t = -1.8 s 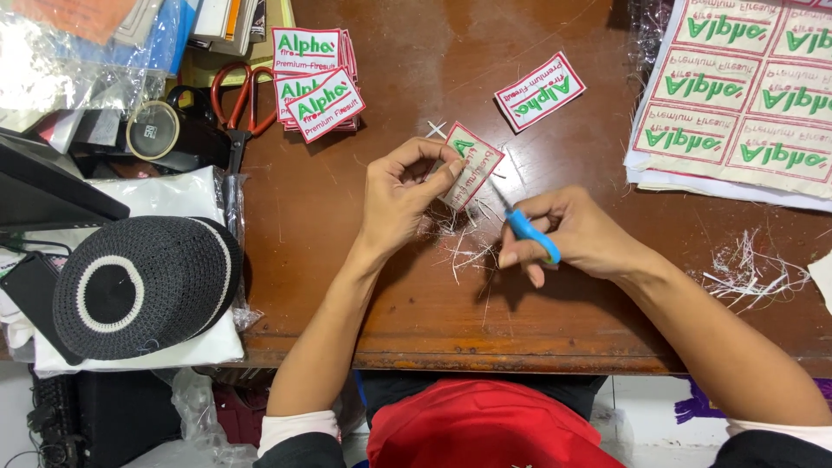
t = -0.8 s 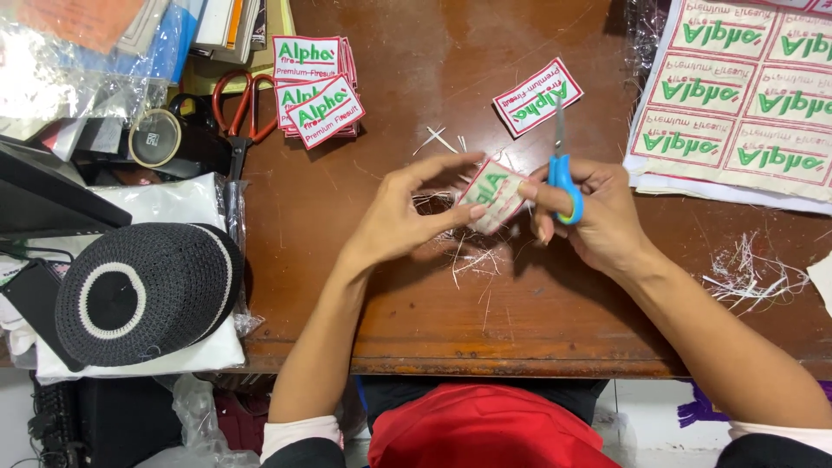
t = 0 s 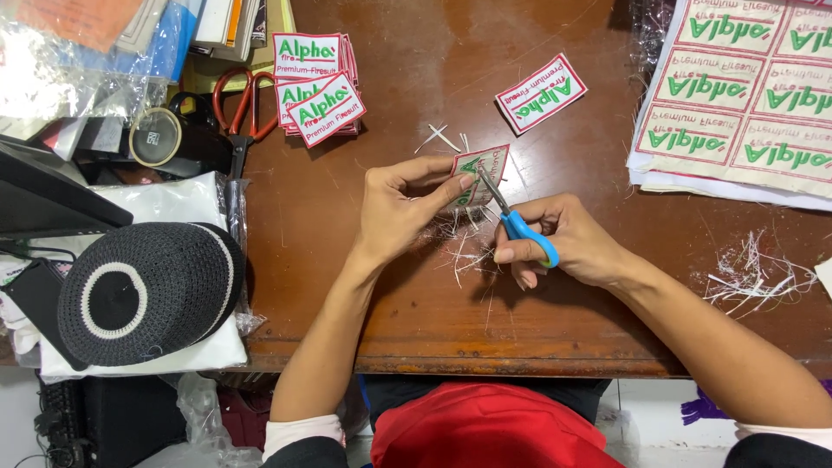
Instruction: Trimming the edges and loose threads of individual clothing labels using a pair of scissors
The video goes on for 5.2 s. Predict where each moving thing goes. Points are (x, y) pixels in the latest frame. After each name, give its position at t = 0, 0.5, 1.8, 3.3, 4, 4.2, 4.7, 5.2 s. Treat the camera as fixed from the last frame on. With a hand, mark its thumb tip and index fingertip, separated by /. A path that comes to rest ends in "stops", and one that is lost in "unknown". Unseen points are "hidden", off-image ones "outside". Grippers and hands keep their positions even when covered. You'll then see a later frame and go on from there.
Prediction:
blue-handled scissors: (512, 218) (513, 216) (512, 214) (525, 208) (547, 177) stops
red-bordered Alpha clothing label: (480, 177) (483, 173) (481, 171) (487, 176) (495, 206) (496, 195) stops
left hand: (469, 182)/(470, 161) (471, 180)/(474, 167) (469, 176)/(472, 165) (467, 171)/(472, 167) (497, 192)/(497, 179) (506, 201)/(504, 185) (499, 193)/(501, 185) (493, 191)/(495, 186)
right hand: (493, 259)/(505, 260) (495, 253)/(502, 253) (493, 251)/(503, 250) (494, 243)/(499, 236) (519, 199)/(520, 194) stops

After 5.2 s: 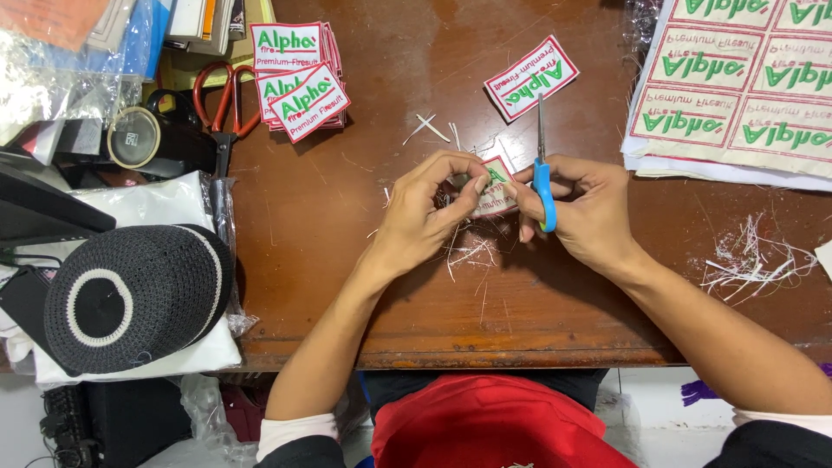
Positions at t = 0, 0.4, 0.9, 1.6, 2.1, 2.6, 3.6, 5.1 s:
blue-handled scissors: (542, 169) (509, 212) (503, 204) (548, 157) (548, 162) (533, 176) (532, 178) (506, 218)
red-bordered Alpha clothing label: (491, 187) (467, 161) (467, 163) (487, 180) (480, 177) (479, 203) (487, 208) (478, 172)
left hand: (483, 184)/(485, 178) (451, 161)/(453, 154) (453, 163)/(454, 158) (468, 175)/(472, 173) (475, 192)/(459, 154) (479, 202)/(476, 191) (474, 202)/(481, 198) (460, 171)/(458, 156)
right hand: (509, 191)/(511, 187) (492, 256)/(500, 253) (486, 243)/(501, 250) (513, 176)/(518, 173) (511, 181)/(517, 179) (501, 201)/(506, 196) (502, 203)/(504, 201) (493, 263)/(496, 257)

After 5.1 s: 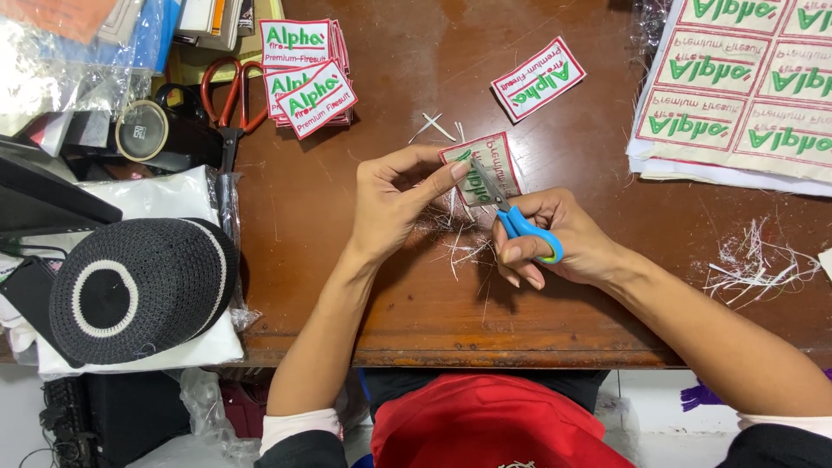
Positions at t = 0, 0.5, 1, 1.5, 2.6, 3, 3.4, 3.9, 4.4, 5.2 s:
blue-handled scissors: (510, 216) (509, 215) (511, 215) (512, 215) (509, 217) (513, 212) (514, 214) (511, 211) (508, 212) (563, 157)
red-bordered Alpha clothing label: (482, 170) (490, 167) (499, 163) (506, 166) (495, 161) (467, 173) (459, 169) (460, 170) (467, 174) (471, 183)
right hand: (496, 260)/(498, 255) (496, 258)/(493, 252) (504, 256)/(494, 252) (505, 260)/(496, 250) (491, 267)/(499, 251) (495, 257)/(506, 251) (498, 259)/(505, 254) (495, 253)/(504, 252) (503, 248)/(488, 248) (519, 181)/(522, 157)

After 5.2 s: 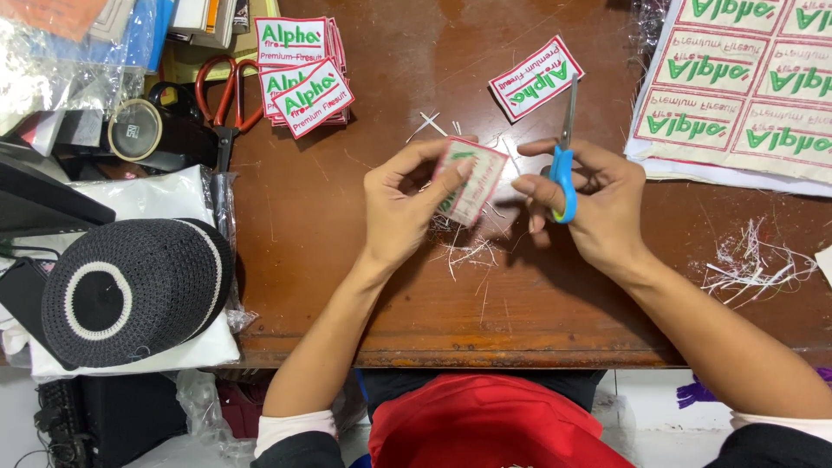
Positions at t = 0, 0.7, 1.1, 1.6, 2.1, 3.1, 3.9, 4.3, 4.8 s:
blue-handled scissors: (563, 156) (552, 177) (550, 183) (560, 172) (519, 214) (508, 209) (538, 174) (564, 147) (559, 152)
red-bordered Alpha clothing label: (471, 182) (495, 170) (498, 173) (498, 174) (470, 159) (460, 154) (457, 152) (493, 171) (489, 178)
left hand: (474, 167)/(464, 143) (504, 196)/(505, 180) (499, 188)/(502, 182) (492, 180)/(497, 171) (460, 159)/(463, 153) (446, 161)/(451, 154) (446, 156)/(449, 153) (456, 176)/(461, 174) (469, 220)/(448, 139)
right hand: (519, 180)/(521, 156) (515, 197)/(517, 187) (514, 200)/(514, 186) (521, 195)/(522, 184) (498, 261)/(509, 251) (495, 255)/(500, 244) (504, 208)/(508, 179) (522, 164)/(526, 162) (518, 172)/(521, 169)

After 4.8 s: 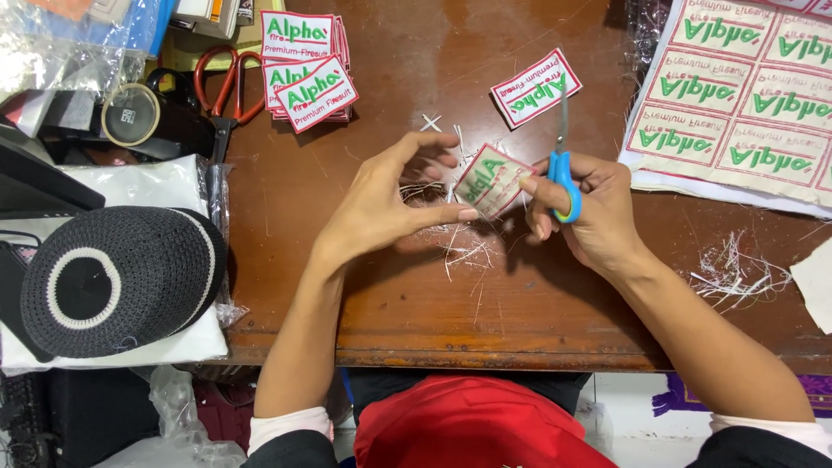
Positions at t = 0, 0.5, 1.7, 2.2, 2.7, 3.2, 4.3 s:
blue-handled scissors: (560, 160) (517, 213) (505, 213) (514, 210) (554, 175) (526, 193) (530, 196)
red-bordered Alpha clothing label: (493, 182) (463, 188) (491, 176) (507, 177) (493, 206) (495, 232) (500, 213)
left hand: (472, 222)/(454, 142) (471, 178)/(466, 150) (474, 174)/(468, 153) (468, 178)/(459, 166) (496, 191)/(491, 160) (493, 197)/(501, 192) (500, 195)/(503, 190)
right hand: (520, 177)/(522, 175) (493, 260)/(501, 253) (503, 246)/(488, 254) (493, 249)/(488, 242) (512, 197)/(516, 182) (505, 221)/(507, 218) (501, 216)/(505, 211)

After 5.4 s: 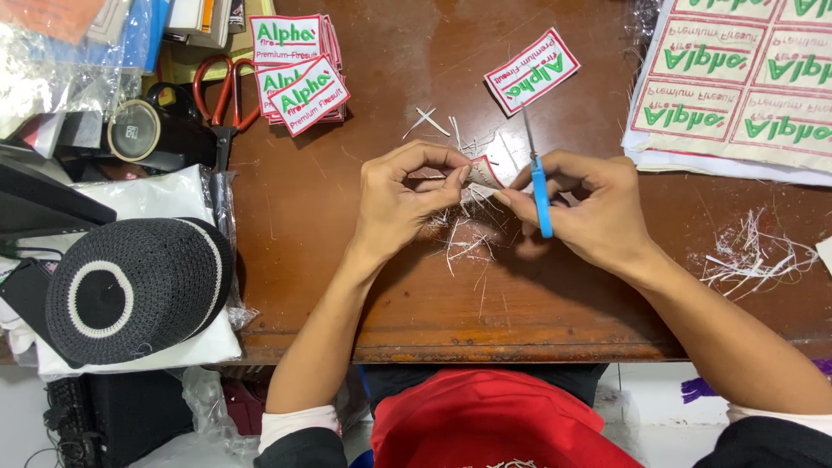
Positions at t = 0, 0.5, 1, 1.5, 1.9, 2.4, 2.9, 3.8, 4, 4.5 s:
blue-handled scissors: (537, 172) (510, 211) (508, 205) (506, 209) (512, 210) (511, 208) (510, 205) (573, 162) (549, 171) (533, 181)
red-bordered Alpha clothing label: (482, 175) (491, 164) (491, 161) (491, 154) (479, 146) (479, 155) (480, 156) (486, 181) (493, 205) (506, 207)
left hand: (467, 175)/(466, 164) (454, 163)/(449, 154) (457, 165)/(454, 156) (452, 160)/(449, 151) (449, 158)/(439, 142) (458, 159)/(452, 138) (460, 163)/(454, 141) (463, 166)/(456, 143) (481, 179)/(478, 163) (501, 195)/(501, 179)
right hand: (506, 191)/(513, 189) (494, 258)/(506, 254) (492, 252)/(506, 252) (492, 256)/(503, 255) (499, 261)/(510, 257) (493, 257)/(508, 254) (493, 253)/(501, 252) (534, 173)/(544, 154) (512, 187)/(518, 169) (506, 195)/(511, 185)

